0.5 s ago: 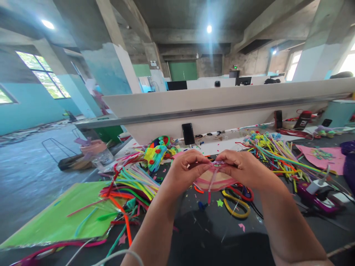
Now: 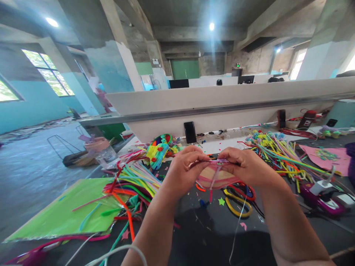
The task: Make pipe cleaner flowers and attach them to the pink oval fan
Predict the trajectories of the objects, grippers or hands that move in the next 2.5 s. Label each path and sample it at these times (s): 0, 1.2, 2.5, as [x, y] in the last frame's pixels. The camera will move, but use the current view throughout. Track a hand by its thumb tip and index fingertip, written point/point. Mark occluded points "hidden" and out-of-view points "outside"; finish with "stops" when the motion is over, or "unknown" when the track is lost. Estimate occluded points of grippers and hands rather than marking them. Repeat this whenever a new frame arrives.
left hand: [209, 163]/[212, 162] [214, 163]/[224, 155] [213, 161]/[216, 158]

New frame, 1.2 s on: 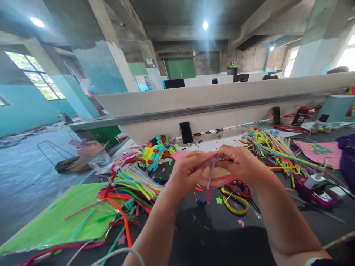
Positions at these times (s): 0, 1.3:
left hand: [208, 163]/[218, 155] [207, 160]/[211, 158]

